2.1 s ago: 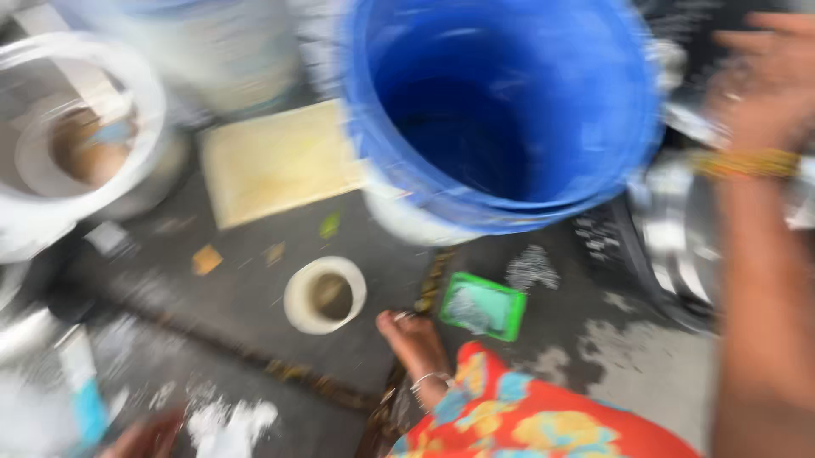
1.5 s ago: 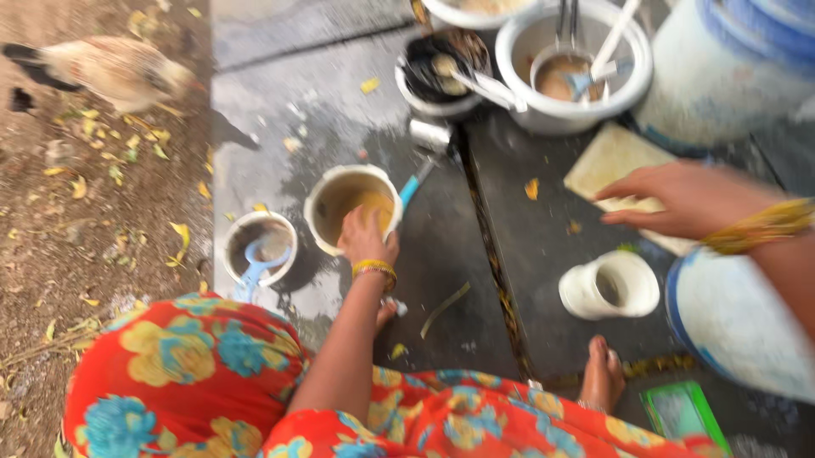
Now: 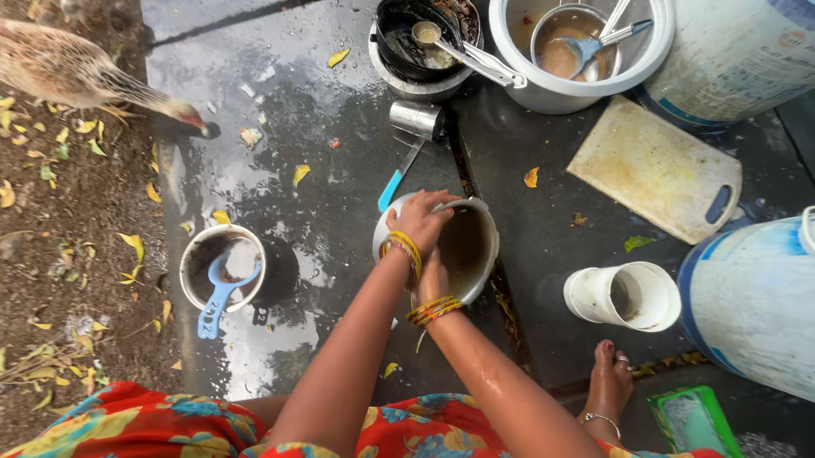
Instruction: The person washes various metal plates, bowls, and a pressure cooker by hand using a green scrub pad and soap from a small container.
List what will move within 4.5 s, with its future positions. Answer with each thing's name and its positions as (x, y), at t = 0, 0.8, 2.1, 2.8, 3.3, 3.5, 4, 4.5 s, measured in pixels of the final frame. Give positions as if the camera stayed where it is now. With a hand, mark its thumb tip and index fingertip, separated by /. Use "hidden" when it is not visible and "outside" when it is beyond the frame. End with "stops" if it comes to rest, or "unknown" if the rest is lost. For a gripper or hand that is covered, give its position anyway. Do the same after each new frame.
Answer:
aluminium pressure cooker pot: (439, 249) (446, 244) (435, 256) (391, 314) (421, 297) (423, 313) (351, 228) (458, 237)
left hand: (453, 214)/(460, 200) (473, 200)/(475, 199) (424, 206)/(436, 202) (345, 223)/(349, 215) (307, 278)/(267, 257) (297, 282)/(268, 263) (290, 288)/(280, 269) (313, 296)/(302, 280)
right hand: (428, 238)/(407, 237) (429, 304)/(426, 270) (395, 295)/(398, 278) (375, 318)/(393, 302) (396, 311)/(415, 289) (399, 322)/(409, 295) (418, 177)/(405, 183) (486, 204)/(486, 210)

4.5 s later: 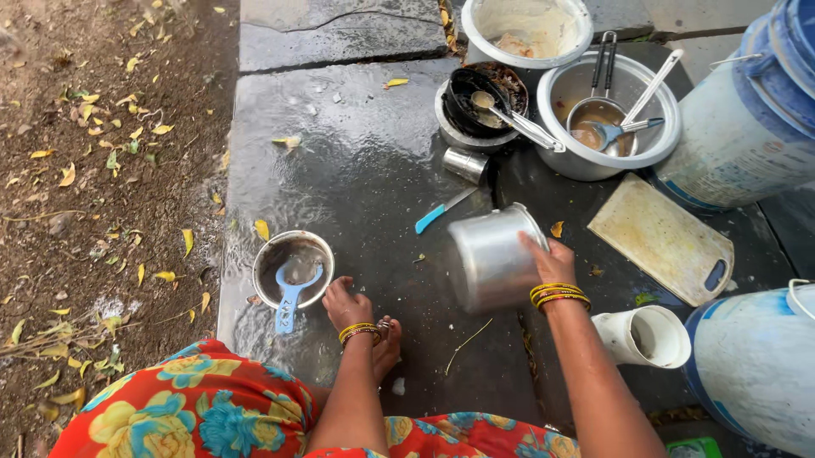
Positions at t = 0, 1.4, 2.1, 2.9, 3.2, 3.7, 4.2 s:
aluminium pressure cooker pot: (497, 258) (549, 281) stops
white plastic mug: (642, 337) (648, 324) (647, 320) (648, 324) (648, 325) (654, 325) (646, 314)
small steel tumbler: (466, 164) (466, 164) (474, 179) (559, 217) stops
small black pan: (478, 102) (478, 102) (478, 102) (478, 102) (484, 104) (474, 128) (423, 226)
food-crusted two-handled metal wok: (508, 87) (508, 87) (508, 87) (508, 87) (518, 94) (525, 130) (489, 246)
wide-rimmed aluminium pot: (469, 136) (469, 136) (469, 136) (469, 136) (464, 137) (470, 172) (425, 274)
left hand: (354, 298)/(348, 281) (435, 248)/(438, 232) (450, 199)/(449, 176) (484, 189)/(489, 171) (464, 163)/(468, 152) (445, 186)/(449, 185) (383, 283)/(393, 271)
right hand: (526, 233)/(522, 239) (607, 324)/(626, 319) (609, 321)/(625, 320) (609, 323)/(626, 323) (611, 324)/(630, 324) (618, 324)/(634, 323) (625, 318)/(639, 315)

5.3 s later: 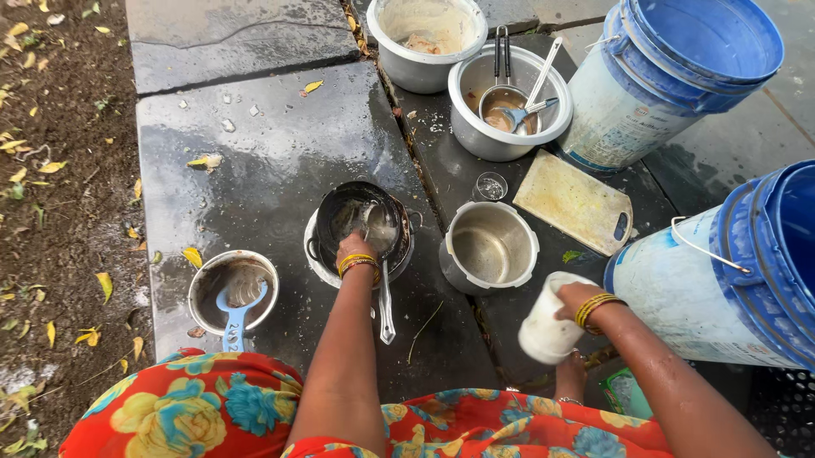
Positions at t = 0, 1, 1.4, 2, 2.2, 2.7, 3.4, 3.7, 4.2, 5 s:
white plastic mug: (555, 318) (585, 265) stops
small round steel ladle: (369, 242) (365, 256) (370, 246) (362, 224) (351, 220) (369, 237) (368, 234) (364, 230) (366, 237) (376, 231)
left hand: (369, 247)/(363, 237) (344, 261)/(340, 252) (351, 261)/(349, 259) (339, 247)/(338, 247) (337, 242)/(337, 245) (348, 267)/(344, 266) (343, 263)/(340, 255) (334, 259)/(334, 251) (340, 268)/(338, 259) (353, 249)/(347, 242)
right hand: (556, 317)/(559, 301) (377, 255)/(361, 237) (360, 258)/(355, 236) (400, 232)/(372, 223) (396, 232)/(384, 218) (382, 256)/(370, 239) (384, 266)/(355, 243) (384, 255)/(361, 236) (373, 253)/(366, 243) (369, 215)/(351, 229)

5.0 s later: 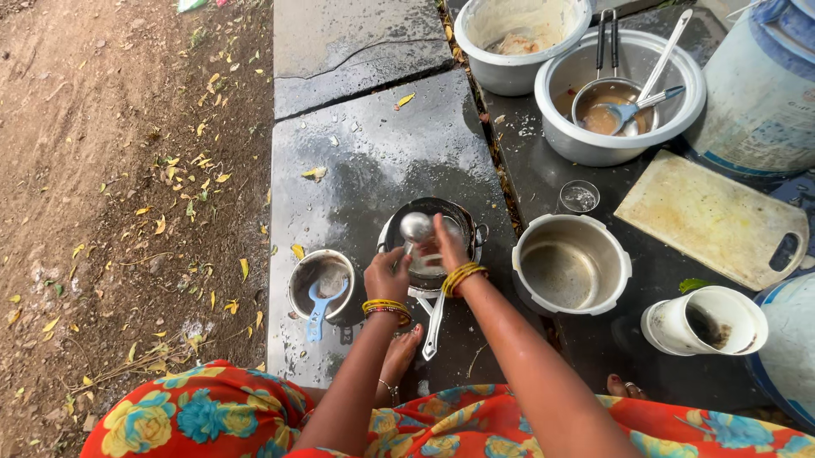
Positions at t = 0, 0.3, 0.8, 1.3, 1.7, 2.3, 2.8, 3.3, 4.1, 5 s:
small black pan: (432, 237) (432, 237) (434, 234) (456, 236) (446, 233) (464, 247) (456, 245) (467, 230) (455, 227) (440, 231)
small round steel ladle: (409, 247) (486, 244) (488, 349) hidden hidden hidden hidden hidden hidden hidden
left hand: (410, 258)/(406, 250) (425, 261)/(423, 258) (402, 254)/(395, 255) (420, 243)/(418, 252) (413, 243)/(400, 236) (421, 230)/(426, 217) (418, 230)/(425, 219) (422, 228)/(425, 218) (413, 227)/(416, 217) (403, 233)/(404, 220)
right hand: (439, 221)/(422, 234) (471, 222)/(460, 233) (508, 351)/(510, 353) (430, 284)/(426, 261) (453, 284)/(446, 280) (489, 212)/(459, 213) (460, 295)/(455, 285) (435, 237)/(443, 207) (433, 251)/(425, 229) (426, 254)/(440, 243)

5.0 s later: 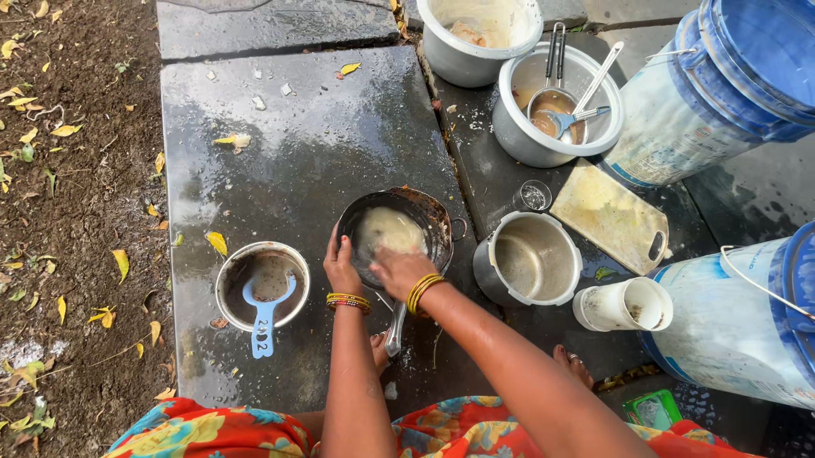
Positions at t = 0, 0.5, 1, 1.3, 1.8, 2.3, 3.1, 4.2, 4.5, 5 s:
small black pan: (387, 238) (398, 243) (375, 242) (403, 224) (472, 192) (467, 200) stops
large steel serving spoon: (397, 326) (397, 326) (397, 326) (397, 326) (397, 281) (372, 253) (371, 272) stops
left hand: (346, 238)/(342, 223) (358, 234)/(353, 221) (359, 222)/(340, 209) (351, 219)/(337, 218) (402, 287)/(385, 280) (365, 268)/(363, 255) (367, 291)/(363, 274) (376, 290)/(367, 279) stops
right hand: (377, 264)/(386, 250) (394, 259)/(389, 233) (368, 285)/(366, 269) (429, 231)/(426, 219) (467, 205)/(467, 197) (442, 225)/(435, 216) (409, 242)/(414, 242) (386, 286)/(379, 276) (392, 272)/(384, 265) (389, 272)/(384, 261)

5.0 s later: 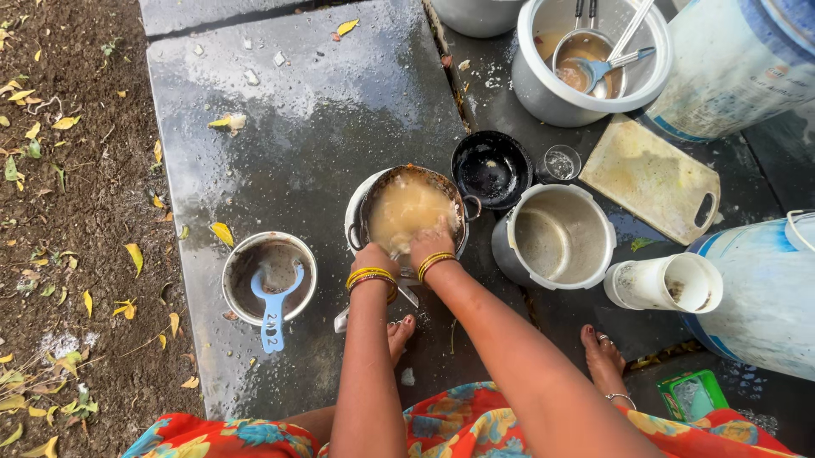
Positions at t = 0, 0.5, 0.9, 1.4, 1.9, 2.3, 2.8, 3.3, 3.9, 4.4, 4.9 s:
food-crusted two-handled metal wok: (413, 216) (413, 216) (413, 216) (413, 216) (413, 216) (409, 217) (401, 227) (389, 246) (396, 253) (414, 256) (408, 242)
large steel serving spoon: (388, 261) (386, 250) (397, 251) (390, 230) (430, 218) (507, 187) (486, 200) stops
left hand: (394, 266)/(384, 259) (390, 253)/(382, 259) (394, 256)/(398, 264) (383, 245)/(383, 263) (412, 238)/(406, 229) (363, 228)/(344, 217) (367, 248)/(359, 252) (356, 261)/(346, 247) (356, 265)/(352, 237) (364, 262)/(350, 230) (355, 265)/(353, 245)
right hand: (408, 250)/(403, 238) (436, 237)/(426, 222) (388, 227)/(384, 216) (425, 193)/(414, 211) (419, 213)/(416, 213) (521, 184)/(498, 185) (396, 286)/(397, 269) (401, 299)/(388, 289) (409, 308)/(392, 297) (403, 301)/(383, 285) (378, 246)/(388, 220)

